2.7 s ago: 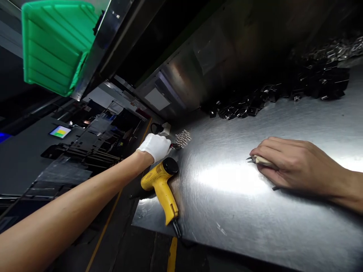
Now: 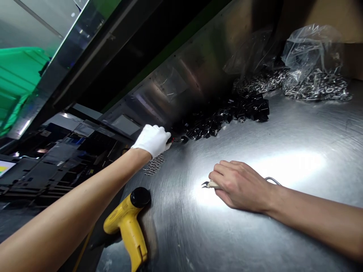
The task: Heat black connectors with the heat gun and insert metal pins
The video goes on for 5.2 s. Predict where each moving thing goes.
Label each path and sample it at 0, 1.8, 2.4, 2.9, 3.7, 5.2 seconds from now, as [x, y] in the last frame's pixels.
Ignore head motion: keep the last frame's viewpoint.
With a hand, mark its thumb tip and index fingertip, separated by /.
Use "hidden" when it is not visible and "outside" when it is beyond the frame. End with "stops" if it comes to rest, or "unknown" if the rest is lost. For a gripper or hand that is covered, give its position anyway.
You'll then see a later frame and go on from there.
red and black pliers: [174, 140] [169, 245] [188, 270] [200, 267] [202, 269] outside
cream-handled cutters: [213, 184] [211, 208] [225, 247] [229, 247] [230, 239] [257, 148]
black square connector: [184, 140] [204, 212] [218, 260] [222, 260] [219, 265] [159, 240]
left hand: [172, 143]/[164, 140] [166, 264]/[163, 245] outside/[175, 260] [167, 267]/[184, 248] outside/[189, 251] outside
right hand: [219, 183]/[219, 186] [206, 231]/[201, 199] outside/[212, 242] outside/[219, 249] outside/[220, 248] [256, 154]/[259, 148]

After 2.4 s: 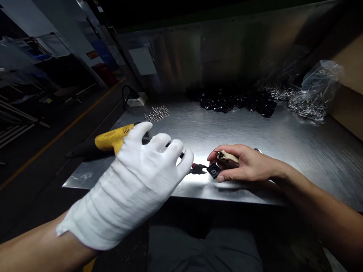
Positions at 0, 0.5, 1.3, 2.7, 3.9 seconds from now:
red and black pliers: [193, 168] [202, 168] [204, 169] [160, 179] [91, 205]
cream-handled cutters: [228, 158] [235, 154] [233, 155] [252, 130] [252, 146]
yellow heat gun: [115, 140] [115, 140] [115, 140] [115, 140] [202, 115]
black square connector: [214, 171] [221, 167] [217, 169] [170, 151] [102, 173]
left hand: [173, 166]/[182, 163] [180, 160]/[191, 159] [183, 167]/[195, 161] [168, 188]/[171, 188] [100, 205]/[113, 197]
right hand: [219, 182]/[210, 164] [226, 176]/[217, 165] [223, 178]/[216, 166] [252, 132]/[253, 132] [201, 144]/[209, 144]

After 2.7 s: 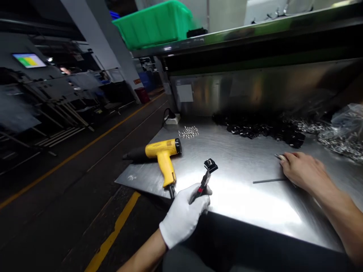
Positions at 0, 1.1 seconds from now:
red and black pliers: [202, 187] [150, 198]
cream-handled cutters: [282, 158] [290, 172]
yellow heat gun: [161, 150] [241, 140]
black square connector: [211, 165] [161, 174]
left hand: [209, 196]/[211, 198] [158, 199]/[164, 195]
right hand: [283, 159]/[283, 159] [238, 163]/[243, 164]

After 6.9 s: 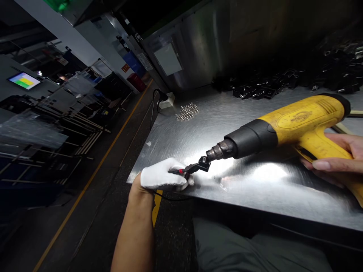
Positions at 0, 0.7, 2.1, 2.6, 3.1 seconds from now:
red and black pliers: [183, 172] [183, 173] [192, 175] [194, 175] [195, 175]
black square connector: [204, 163] [204, 163] [204, 153] stops
left hand: [186, 184]/[191, 187] [187, 185]/[193, 187] [198, 179]/[197, 183] [198, 178]/[198, 178] [198, 177]/[200, 183]
right hand: [313, 168]/[311, 159] [314, 167]/[313, 161] [313, 162]/[315, 161] [314, 162]/[315, 160] [310, 161]/[313, 161]

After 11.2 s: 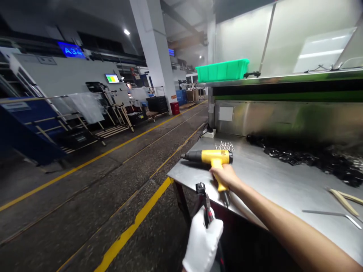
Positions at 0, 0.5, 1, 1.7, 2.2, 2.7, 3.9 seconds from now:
red and black pliers: [208, 208] [221, 223] [278, 218] [299, 221] [289, 209] [266, 220] [250, 193]
metal hex key: [332, 214] [332, 214] [332, 214] [332, 214] [332, 214] [318, 205] [293, 193]
black square connector: [201, 188] [217, 197] [273, 199] [291, 204] [279, 192] [271, 203] [259, 185]
left hand: [221, 220]/[214, 222] [228, 239]/[223, 236] [295, 239]/[298, 230] [316, 244]/[316, 236] [287, 218]/[275, 209] [276, 221]/[271, 225] [255, 197]/[247, 188]
right hand: [211, 170]/[213, 172] [217, 170]/[223, 168] [285, 225]/[274, 212] [309, 226]/[299, 220] [299, 210]/[301, 205] [330, 210]/[321, 203] [296, 195]/[295, 197]

